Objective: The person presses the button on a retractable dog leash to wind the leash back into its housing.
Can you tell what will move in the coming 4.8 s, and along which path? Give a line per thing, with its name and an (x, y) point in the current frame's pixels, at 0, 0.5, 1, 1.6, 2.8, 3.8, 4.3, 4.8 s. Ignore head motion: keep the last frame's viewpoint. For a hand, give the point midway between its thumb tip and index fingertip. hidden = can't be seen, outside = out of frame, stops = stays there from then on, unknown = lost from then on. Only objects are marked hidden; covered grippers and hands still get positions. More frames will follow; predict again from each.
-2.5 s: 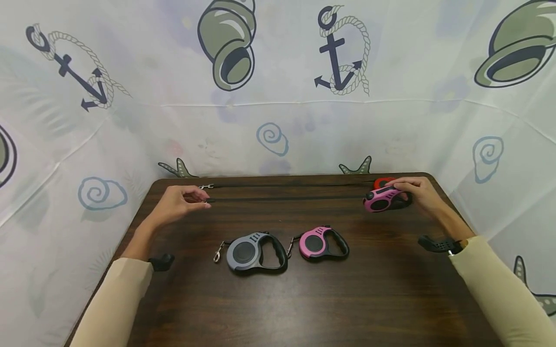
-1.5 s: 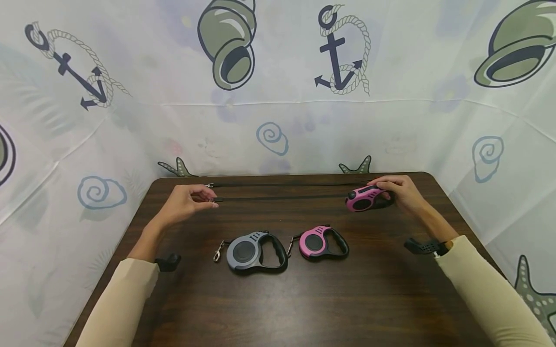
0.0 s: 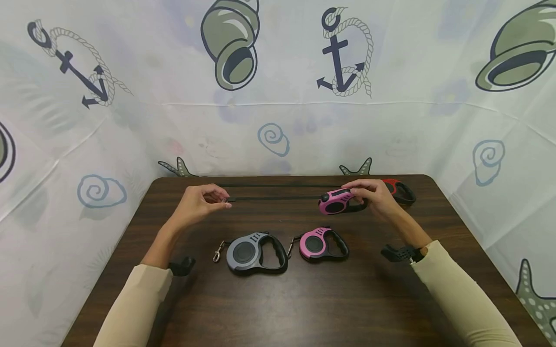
pink retractable dog leash: (340, 201) (329, 204) (318, 208) (309, 211) (302, 215) (316, 216) (330, 216) (352, 218)
left hand: (222, 202) (228, 204) (237, 207) (246, 209) (267, 214) (286, 216) (303, 216) (324, 218)
right hand: (341, 189) (329, 192) (317, 195) (307, 198) (301, 202) (314, 202) (329, 202) (350, 203)

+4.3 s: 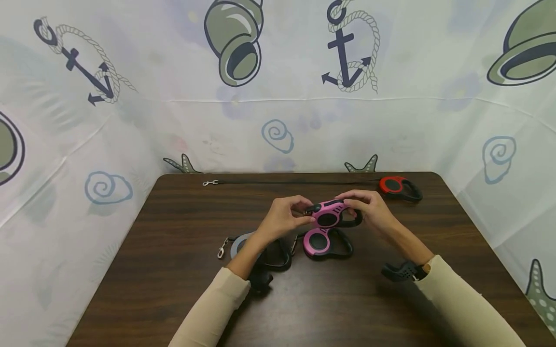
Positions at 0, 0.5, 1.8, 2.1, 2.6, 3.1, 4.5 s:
pink retractable dog leash: (334, 214) (357, 217) (383, 234) (383, 235) (383, 237) stops
left hand: (307, 214) (328, 216) (357, 233) (359, 231) (358, 232) (357, 233) (262, 189)
right hand: (334, 199) (355, 201) (379, 216) (376, 222) (376, 225) (378, 229) (392, 190)

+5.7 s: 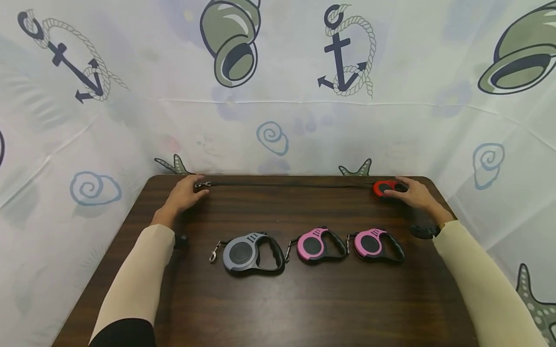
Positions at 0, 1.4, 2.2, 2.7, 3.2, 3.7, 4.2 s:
left hand: (199, 183) (205, 187) (205, 194) (202, 195) (199, 199) (195, 200) (192, 201)

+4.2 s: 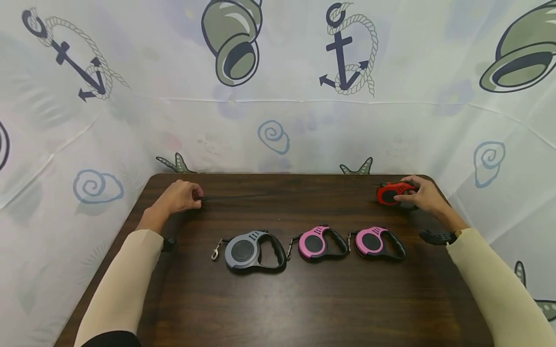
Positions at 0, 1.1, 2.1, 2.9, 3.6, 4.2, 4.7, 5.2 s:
red retractable dog leash: (397, 194) (403, 195) (406, 198) (398, 198) (390, 199) (384, 200) (379, 201) (376, 202)
left hand: (194, 199) (186, 191) (181, 190) (185, 190) (190, 188) (194, 187) (199, 188) (206, 189)
right hand: (389, 189) (403, 180) (405, 184) (396, 184) (389, 185) (381, 187) (377, 187) (373, 188)

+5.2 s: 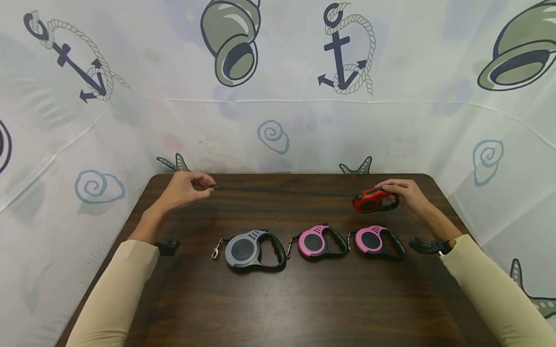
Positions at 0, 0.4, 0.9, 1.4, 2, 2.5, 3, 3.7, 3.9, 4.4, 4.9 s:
red retractable dog leash: (374, 200) (372, 201) (367, 202) (363, 202) (356, 203) (350, 204) (343, 204) (337, 204) (334, 203) (325, 203) (314, 204)
left hand: (206, 188) (208, 189) (212, 191) (215, 192) (224, 193) (228, 195) (233, 197) (238, 198) (239, 199) (244, 201) (247, 202)
right hand: (372, 187) (369, 187) (364, 187) (360, 187) (353, 189) (348, 189) (340, 189) (333, 189) (331, 189) (322, 189) (312, 189)

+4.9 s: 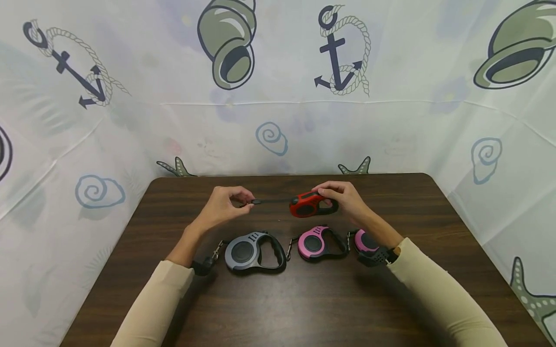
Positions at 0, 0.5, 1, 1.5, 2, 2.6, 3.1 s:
red retractable dog leash: (313, 204) (304, 206) (297, 206) (294, 207) (293, 206) (289, 205) (277, 203)
left hand: (246, 204) (250, 204) (254, 204) (257, 204) (259, 205) (262, 204) (255, 200)
right hand: (310, 190) (301, 191) (294, 192) (291, 194) (292, 194) (288, 191) (274, 191)

